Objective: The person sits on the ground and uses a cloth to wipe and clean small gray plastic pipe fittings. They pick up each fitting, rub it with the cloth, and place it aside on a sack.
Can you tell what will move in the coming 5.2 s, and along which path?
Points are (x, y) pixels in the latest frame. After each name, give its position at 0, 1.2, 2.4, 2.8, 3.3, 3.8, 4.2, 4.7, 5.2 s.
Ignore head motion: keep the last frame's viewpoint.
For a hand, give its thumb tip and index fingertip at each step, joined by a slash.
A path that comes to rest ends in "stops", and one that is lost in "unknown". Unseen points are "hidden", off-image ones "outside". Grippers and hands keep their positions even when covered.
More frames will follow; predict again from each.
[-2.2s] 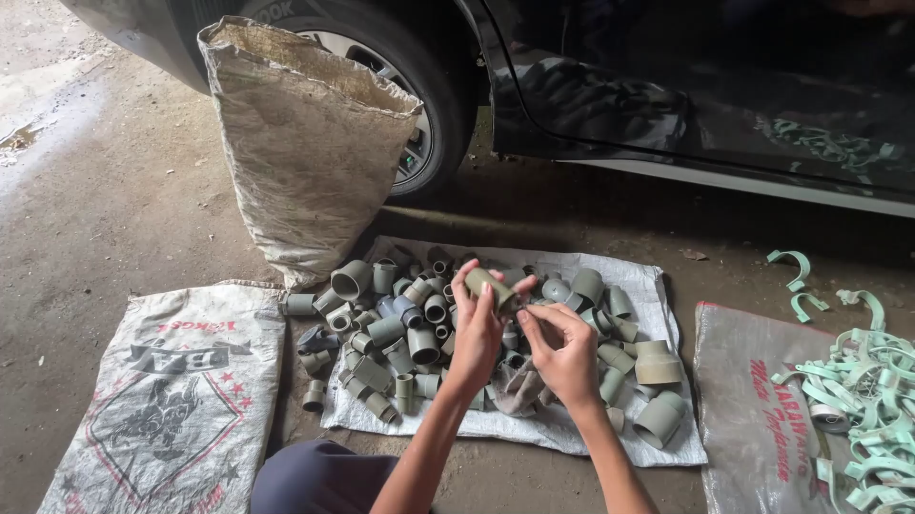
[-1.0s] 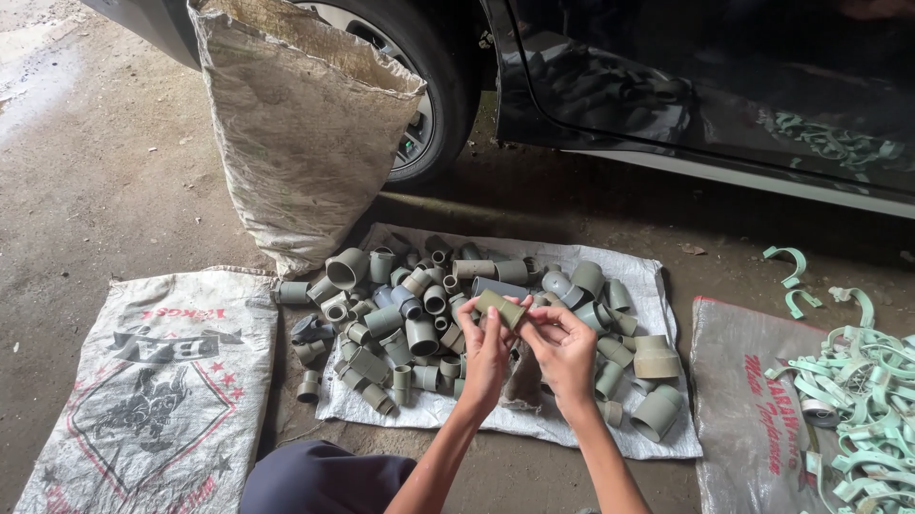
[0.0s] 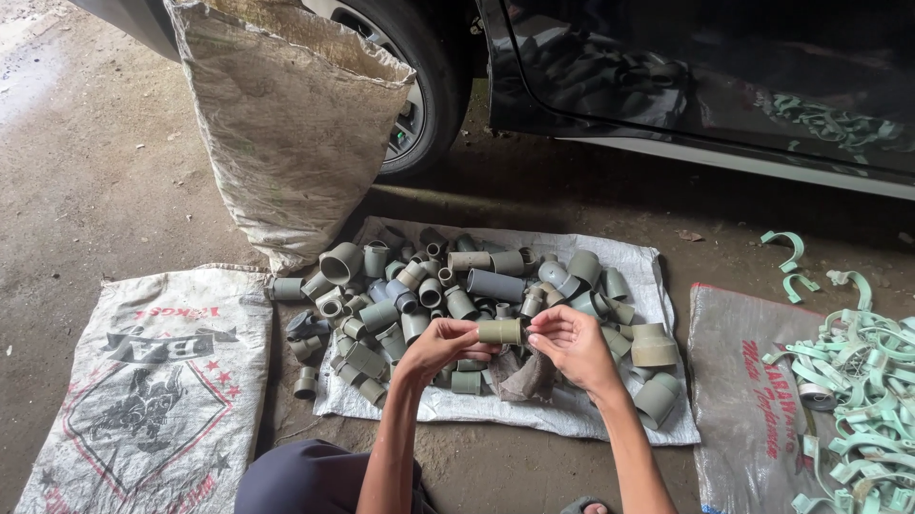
olive-gray plastic pipe coupling: (499, 331) (484, 339) (480, 313) (487, 319) (486, 325) (498, 348) (518, 368) (436, 306) (433, 301)
gray-brown wiping cloth: (523, 371) (503, 369) (504, 368) (508, 370) (505, 377) (517, 383) (540, 362) (518, 341) (507, 366)
left hand: (487, 332)/(495, 333) (477, 334)/(485, 338) (482, 316)/(477, 295) (484, 328)/(481, 306) (487, 329)/(493, 306) (503, 362)/(497, 315) (509, 369)/(521, 337) (467, 325)/(475, 296) (481, 311)/(478, 303)
right hand: (528, 340)/(530, 319) (507, 345)/(529, 328) (502, 336)/(507, 321) (502, 336)/(534, 325) (496, 344)/(515, 332) (503, 359)/(525, 364) (509, 351)/(514, 341) (537, 325)/(523, 317) (512, 341)/(499, 344)

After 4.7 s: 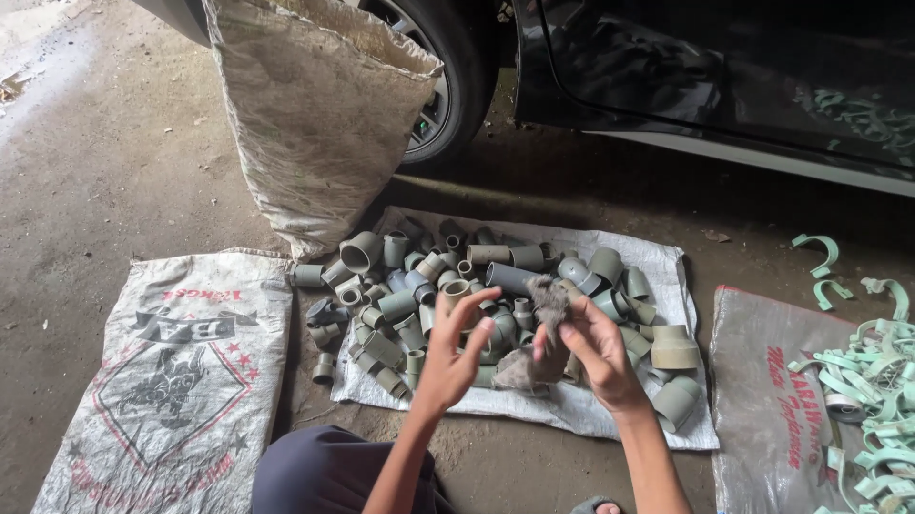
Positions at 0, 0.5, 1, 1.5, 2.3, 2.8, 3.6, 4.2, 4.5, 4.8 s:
olive-gray plastic pipe coupling: (457, 301) (456, 296) (429, 221) (498, 292) (509, 334) (508, 330) (517, 342) (501, 337) (508, 344) (523, 349)
gray-brown wiping cloth: (540, 340) (528, 365) (524, 301) (533, 362) (533, 352) (527, 362) (524, 374) (523, 351) (532, 360) (551, 350)
left hand: (488, 322)/(497, 293) (504, 308)/(502, 300) (487, 238)/(480, 238) (482, 300)/(494, 265) (521, 323)/(523, 330) (512, 339)/(519, 300) (503, 331)/(515, 322) (505, 330)/(514, 321) (510, 334)/(522, 326) (527, 341)/(537, 330)
right hand: (560, 325)/(546, 316) (535, 340)/(520, 342) (525, 261)/(531, 250) (505, 313)/(505, 297) (534, 313)/(534, 320) (535, 314)/(525, 311) (533, 325)/(539, 322) (538, 348)/(538, 333) (568, 354)/(544, 347) (569, 347)/(565, 345)

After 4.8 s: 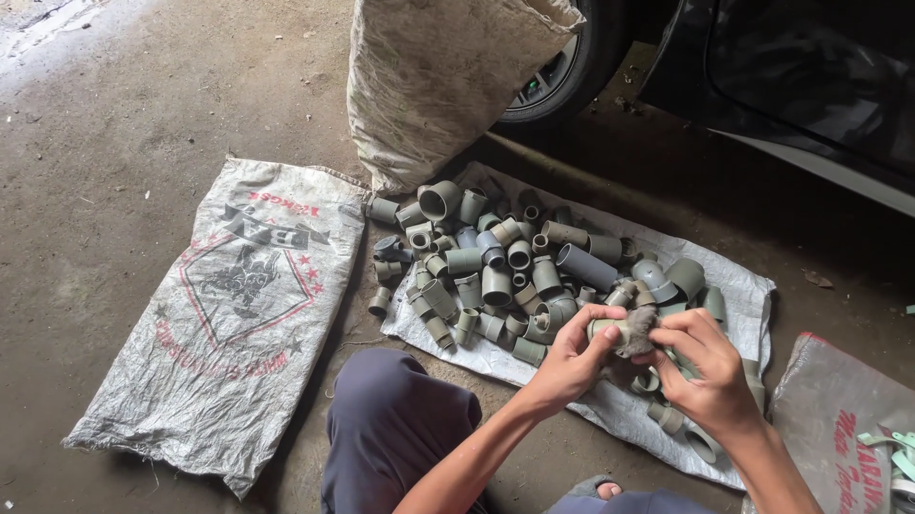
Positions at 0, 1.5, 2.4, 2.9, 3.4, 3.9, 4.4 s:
olive-gray plastic pipe coupling: (606, 334) (637, 367) (688, 307) (670, 298) (661, 312) (639, 299) (624, 325)
gray-brown wiping cloth: (633, 343) (661, 375) (689, 330) (667, 353) (676, 338) (645, 339) (629, 351)
left hand: (615, 327)/(625, 319) (643, 392)/(643, 337) (675, 310)/(695, 276) (646, 292)/(668, 289) (647, 332)/(661, 302) (651, 318)/(642, 279) (636, 318)/(640, 314)
right hand: (654, 345)/(653, 342) (673, 385)/(671, 379) (709, 324)/(703, 342) (696, 310)/(697, 318) (704, 307)/(711, 302) (654, 308)/(661, 301) (644, 325)/(648, 322)

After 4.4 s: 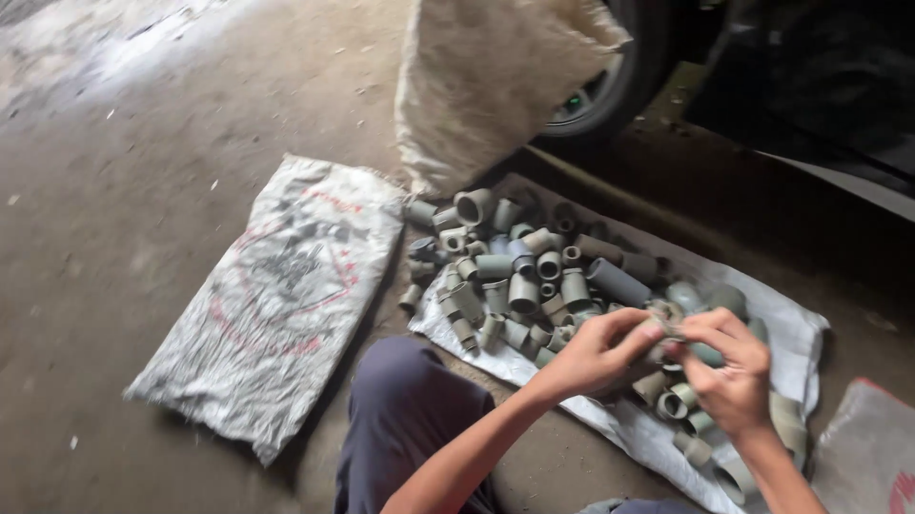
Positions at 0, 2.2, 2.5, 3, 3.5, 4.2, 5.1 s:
olive-gray plastic pipe coupling: (646, 337) (295, 362) stops
blue-gray plastic pipe adapter: hidden (382, 381) (396, 380) (510, 198) (648, 255) (623, 311) (629, 302)
gray-brown wiping cloth: (650, 364) (707, 310) (692, 350) (728, 371) (658, 316) (630, 346) (611, 348)
left hand: (659, 329)/(665, 328) (362, 400)/(365, 378) (382, 383)/(398, 370) (512, 219)/(509, 205) (637, 246)/(661, 261) (608, 309)/(635, 336) (622, 312)/(633, 307)
right hand: (668, 340)/(672, 337) (815, 262)/(815, 254) (789, 331)/(796, 326) (870, 279)/(885, 284) (700, 275)/(695, 262) (648, 312)/(652, 321) (640, 308)/(645, 307)

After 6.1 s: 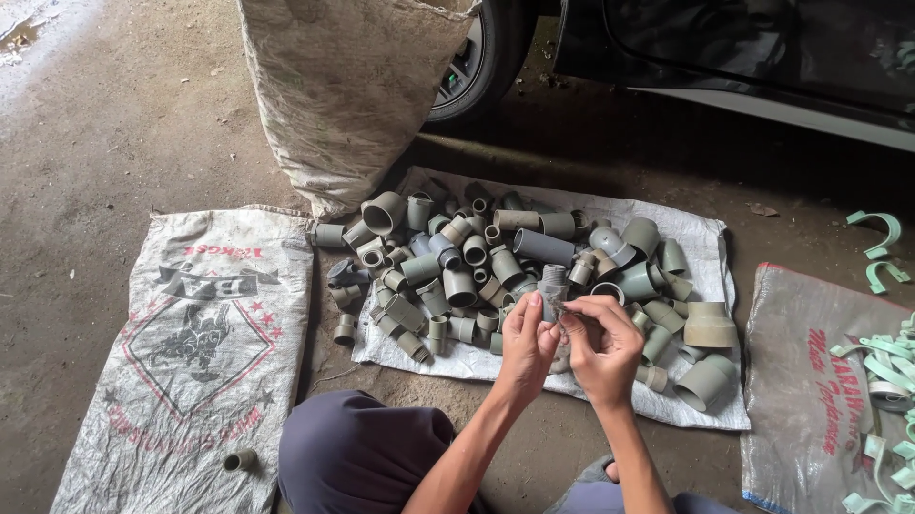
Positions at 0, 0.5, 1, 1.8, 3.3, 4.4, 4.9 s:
blue-gray plastic pipe adapter: (552, 293) (570, 291) (564, 292) (562, 289) (577, 295) (579, 295) (572, 289)
gray-brown wiping cloth: (566, 340) (575, 338) (573, 336) (569, 342) (580, 342) stops
left hand: (539, 300)/(549, 308) (574, 303)/(582, 292) (556, 298)/(577, 316) (559, 295)/(565, 299) (584, 316)/(578, 301) (572, 307)/(585, 281) (566, 304)/(575, 272)
right hand: (564, 307)/(567, 307) (586, 296)/(590, 296) (580, 294)/(586, 296) (580, 299)/(581, 298) (601, 298)/(595, 291) (612, 290)/(610, 290) (596, 295)/(598, 295)

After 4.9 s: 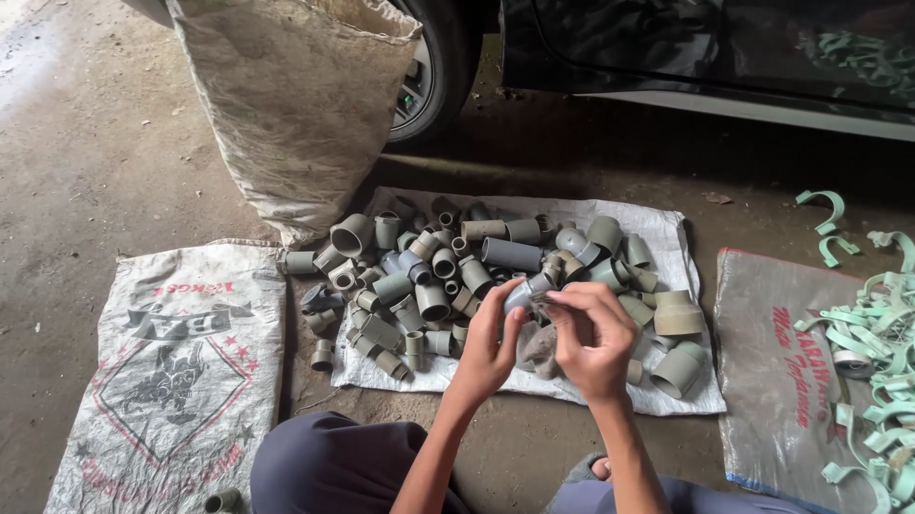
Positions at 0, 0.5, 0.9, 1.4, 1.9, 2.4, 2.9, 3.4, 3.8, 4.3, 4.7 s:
blue-gray plastic pipe adapter: (526, 294) (532, 326) (526, 325) (516, 317) (503, 291) (520, 315) (503, 285) (481, 285) (492, 292) (485, 287) (447, 275)
gray-brown wiping cloth: (542, 343) (552, 355) (543, 361) (528, 354) (540, 345) (534, 349) (550, 334) (513, 354) (525, 351) (513, 346) (510, 322)
left hand: (522, 309)/(529, 277) (535, 339)/(540, 308) (516, 324)/(533, 304) (504, 319)/(519, 298) (494, 298)/(503, 280) (519, 319)/(524, 301) (498, 308)/(487, 302) (488, 300)/(506, 284) (495, 306)/(502, 308) (483, 307)/(509, 286) (458, 291)/(405, 274)
right hand: (547, 297)/(549, 297) (557, 302)/(553, 295) (547, 333)/(542, 301) (534, 326)/(535, 300) (560, 300)/(550, 289) (547, 303)/(535, 283) (560, 305)/(565, 292) (508, 320)/(507, 309) (521, 318)/(534, 314) (501, 325)/(520, 302) (514, 316)/(520, 313)

